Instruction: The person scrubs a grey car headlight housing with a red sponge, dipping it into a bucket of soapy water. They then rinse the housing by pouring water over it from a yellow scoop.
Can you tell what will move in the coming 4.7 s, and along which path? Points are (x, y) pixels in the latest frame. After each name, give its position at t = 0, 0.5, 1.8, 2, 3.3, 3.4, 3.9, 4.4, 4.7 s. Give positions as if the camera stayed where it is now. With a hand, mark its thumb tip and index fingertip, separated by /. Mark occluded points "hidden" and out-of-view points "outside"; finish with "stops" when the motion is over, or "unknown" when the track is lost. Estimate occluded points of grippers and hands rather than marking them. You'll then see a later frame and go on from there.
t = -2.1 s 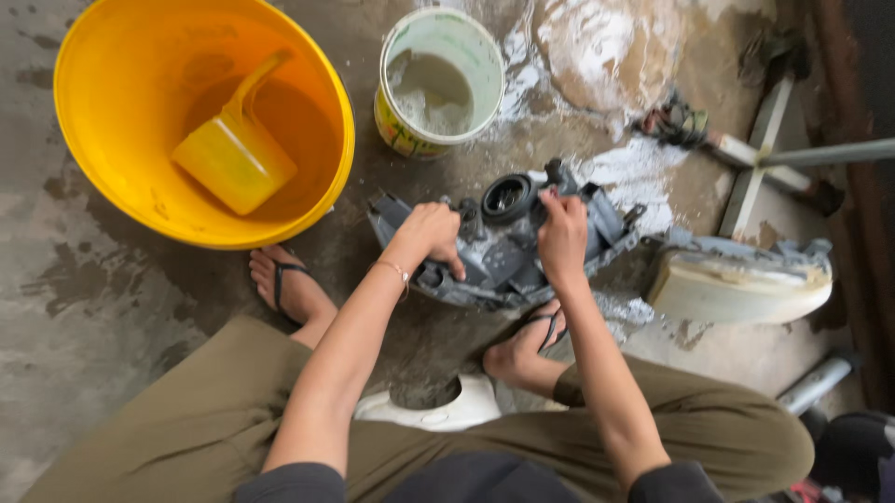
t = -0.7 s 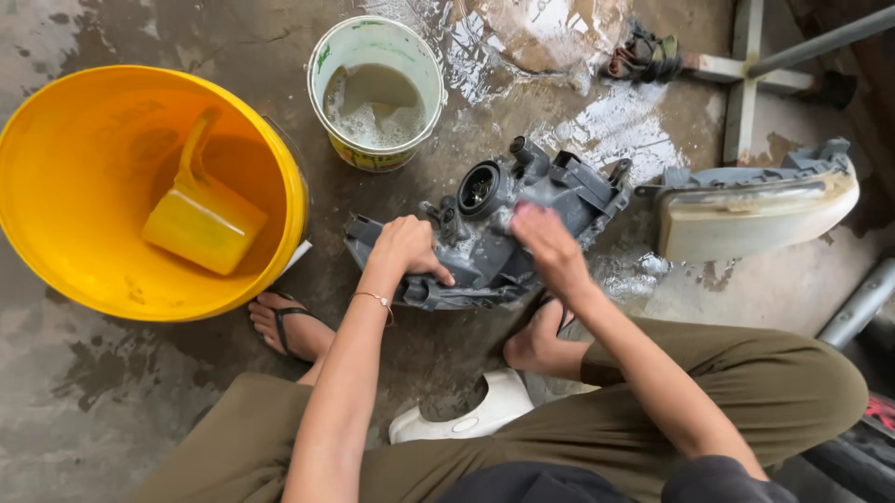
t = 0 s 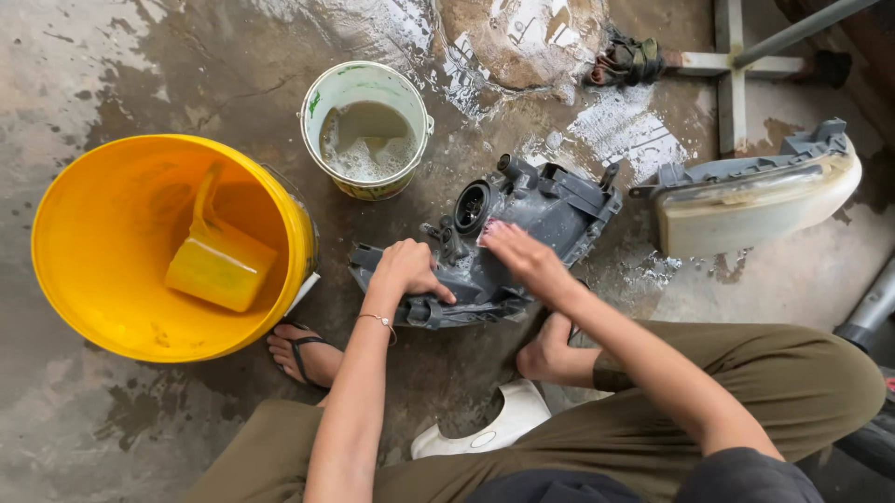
grey car headlight housing: (489, 251) (490, 257) (489, 259) (490, 254) (488, 252) (485, 247) (491, 259) (509, 258) (530, 236)
red sponge: (491, 232) (535, 229) (496, 280) (462, 301) (495, 251) (480, 271) (514, 261) (537, 251) (551, 243)
left hand: (452, 302)/(433, 279) (453, 307)/(435, 276) (453, 304)/(435, 282) (453, 299)/(435, 282) (449, 298)/(432, 276) (450, 298)/(432, 276) (446, 307)/(425, 285) (467, 300)/(452, 254) (494, 271)/(487, 217)
right hand: (505, 248)/(483, 240) (553, 247)/(531, 229) (509, 291)/(498, 291) (479, 310)/(458, 311) (503, 274)/(485, 254) (490, 295)/(469, 278) (523, 277)/(508, 266) (533, 257)/(539, 245) (547, 246)/(557, 238)

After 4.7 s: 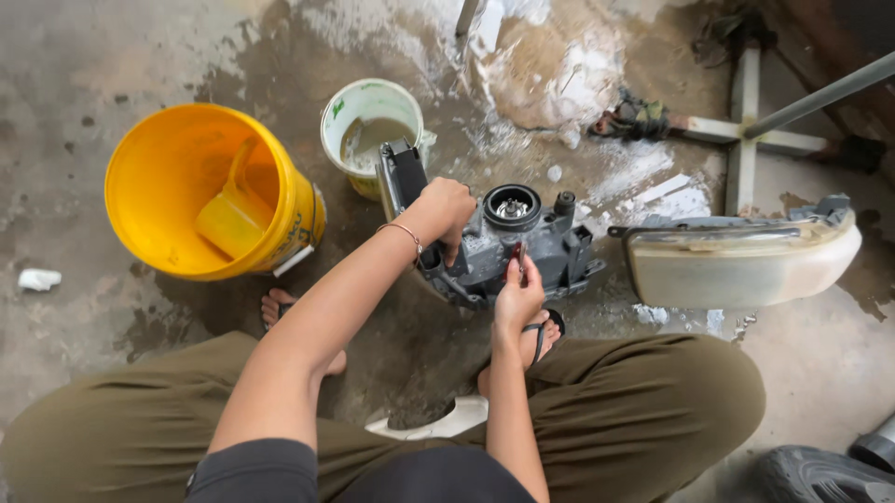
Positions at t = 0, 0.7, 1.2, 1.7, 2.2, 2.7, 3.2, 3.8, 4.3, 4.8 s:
grey car headlight housing: (489, 240) (428, 198) (419, 190) (417, 174) (416, 172) (408, 171) (404, 170) (397, 183) stops
red sponge: (519, 257) (500, 251) (487, 251) (470, 218) (454, 185) (437, 151) (427, 152) (422, 162) hidden hidden
left hand: (449, 263)/(455, 217) (412, 191)/(400, 188) (396, 175)/(394, 174) (416, 171)/(413, 162) (419, 172)/(419, 163) (406, 172)/(412, 162) (396, 171)/(396, 172) (388, 190)/(387, 187) (377, 202)/(378, 195) (383, 201)/(382, 197)
right hand: (514, 259)/(525, 253) (503, 249)/(510, 239) (496, 249)/(496, 242) (421, 190)/(421, 188) (410, 159)/(420, 157) (425, 142)/(430, 140) (423, 150)/(424, 147) (420, 161)/(424, 161) (400, 207)/(396, 204) (418, 198)/(404, 177)

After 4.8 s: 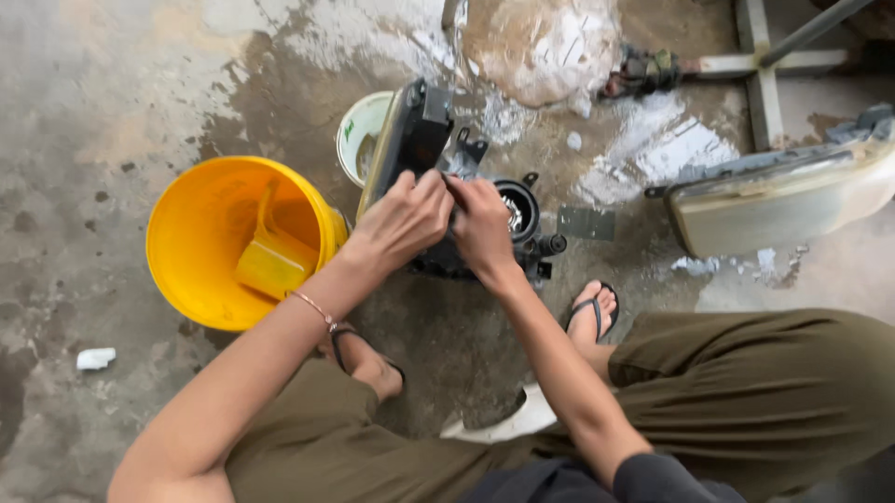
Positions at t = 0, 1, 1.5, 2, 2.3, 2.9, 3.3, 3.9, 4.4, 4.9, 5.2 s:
grey car headlight housing: (447, 190) (465, 191) (493, 197) (503, 197) (515, 204) (521, 206) (521, 209) (528, 214) (516, 206) (513, 200) (525, 198)
red sponge: hidden (480, 166) (519, 198) (530, 215) (537, 226) (539, 210) (527, 250) hidden hidden (529, 199) (524, 210)
left hand: (435, 210)/(433, 206) (457, 207)/(453, 217) (491, 238)/(490, 238) (503, 243)/(501, 243) (515, 247)/(515, 243) (514, 246)/(510, 247) (498, 237)/(498, 246) (506, 241)/(504, 243) (494, 234)/(490, 240) (495, 222)/(489, 231) (496, 224)/(491, 229)
right hand: (462, 198)/(446, 180) (492, 180)/(477, 167) (522, 219)/(507, 205) (534, 246)/(525, 220) (540, 257)/(534, 231) (538, 243)/(527, 214) (533, 275)/(517, 258) (506, 278)/(502, 253) (497, 266)/(492, 250) (528, 224)/(520, 206) (523, 242)/(515, 216)

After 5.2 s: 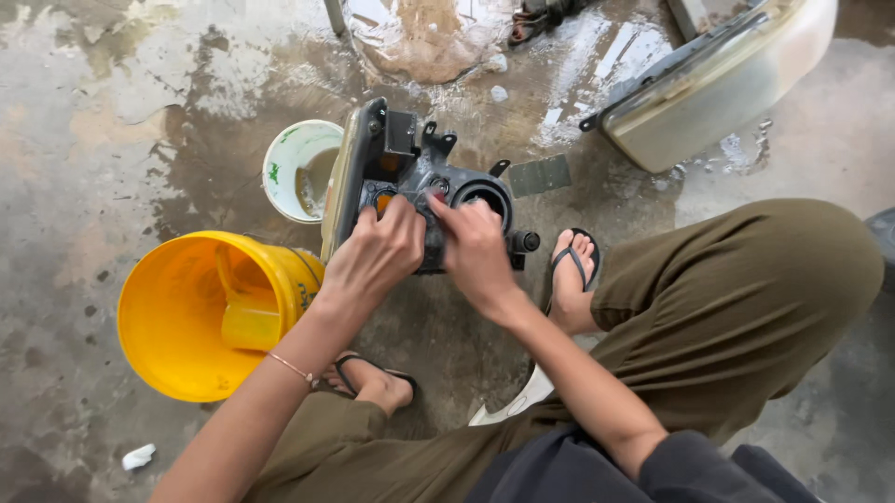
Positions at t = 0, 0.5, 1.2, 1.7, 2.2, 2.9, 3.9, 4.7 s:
grey car headlight housing: (420, 190) (422, 192) (414, 198) (413, 197) (431, 204) stops
red sponge: (436, 197) (456, 183) (473, 172) hidden hidden (444, 194) hidden hidden
left hand: (400, 225)/(399, 230) (408, 227)/(410, 239) (399, 236)/(403, 249) (396, 234)/(398, 246) (426, 248)/(426, 251) (425, 248)/(421, 256) (413, 252)/(413, 254) (412, 242)/(412, 243)
right hand: (448, 228)/(428, 206) (446, 206)/(446, 189) (470, 194)/(467, 178) (446, 236)/(435, 227) (437, 241)/(432, 242) (445, 218)/(432, 202) (445, 235)/(441, 242) (426, 268)/(423, 254)

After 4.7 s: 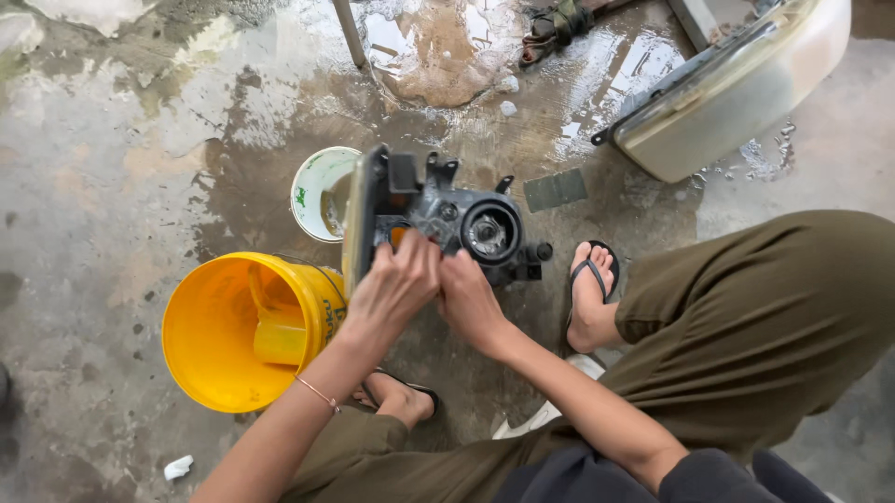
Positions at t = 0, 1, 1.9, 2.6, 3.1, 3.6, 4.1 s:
grey car headlight housing: (434, 221) (442, 227) (442, 233) (396, 317) (391, 335) (408, 303) (411, 295)
red sponge: hidden (460, 252) hidden (530, 192) (435, 203) (385, 190) (389, 192)
left hand: (421, 259)/(421, 260) (432, 259)/(429, 270) (437, 267)/(434, 278) (391, 369)/(382, 359) (396, 389)/(369, 376) (438, 353)/(395, 353) (436, 349)/(396, 345)
right hand: (439, 284)/(436, 270) (468, 279)/(454, 256) (476, 290)/(455, 267) (537, 194)/(539, 182) (441, 202)/(438, 206) (388, 183)/(392, 191) (394, 187)/(397, 195)

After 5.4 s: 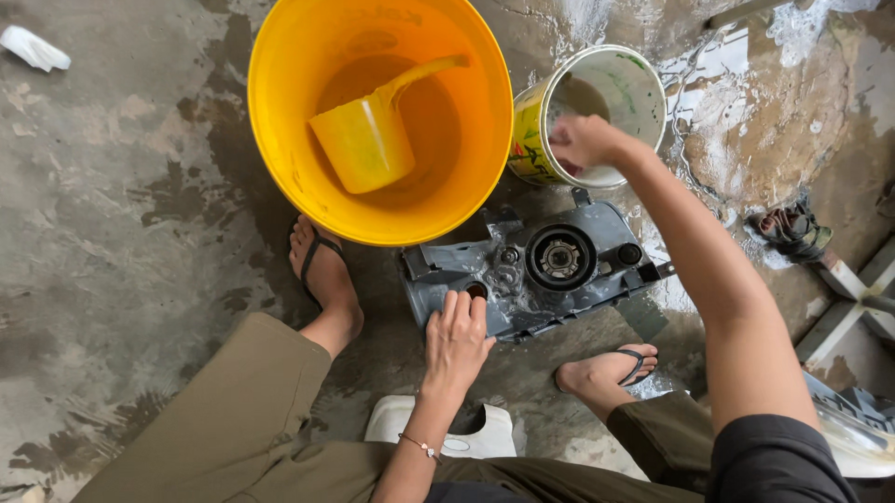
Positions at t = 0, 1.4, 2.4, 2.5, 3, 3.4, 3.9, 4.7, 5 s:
grey car headlight housing: (526, 271) (519, 272) (572, 326) (576, 322) (583, 325) (564, 307) (560, 301) (603, 345) (601, 361)
red sponge: (564, 145) (557, 118) (560, 247) (555, 249) (548, 282) (513, 259) (497, 254) (597, 230) (604, 248)
left hand: (488, 345)/(478, 312) (491, 342)/(477, 317) (530, 353)/(531, 351) (530, 360)/(538, 360) (514, 354)/(522, 374) (500, 351)/(503, 359) (502, 345)/(500, 356) (553, 389)/(533, 397) (540, 409)/(553, 407)
right hand: (544, 161)/(558, 153) (565, 116)/(553, 100) (580, 256)/(572, 218) (575, 251)/(563, 227) (571, 294)/(557, 280) (517, 271)/(509, 256) (515, 271)/(498, 264) (606, 227)/(597, 223) (609, 248)/(603, 239)

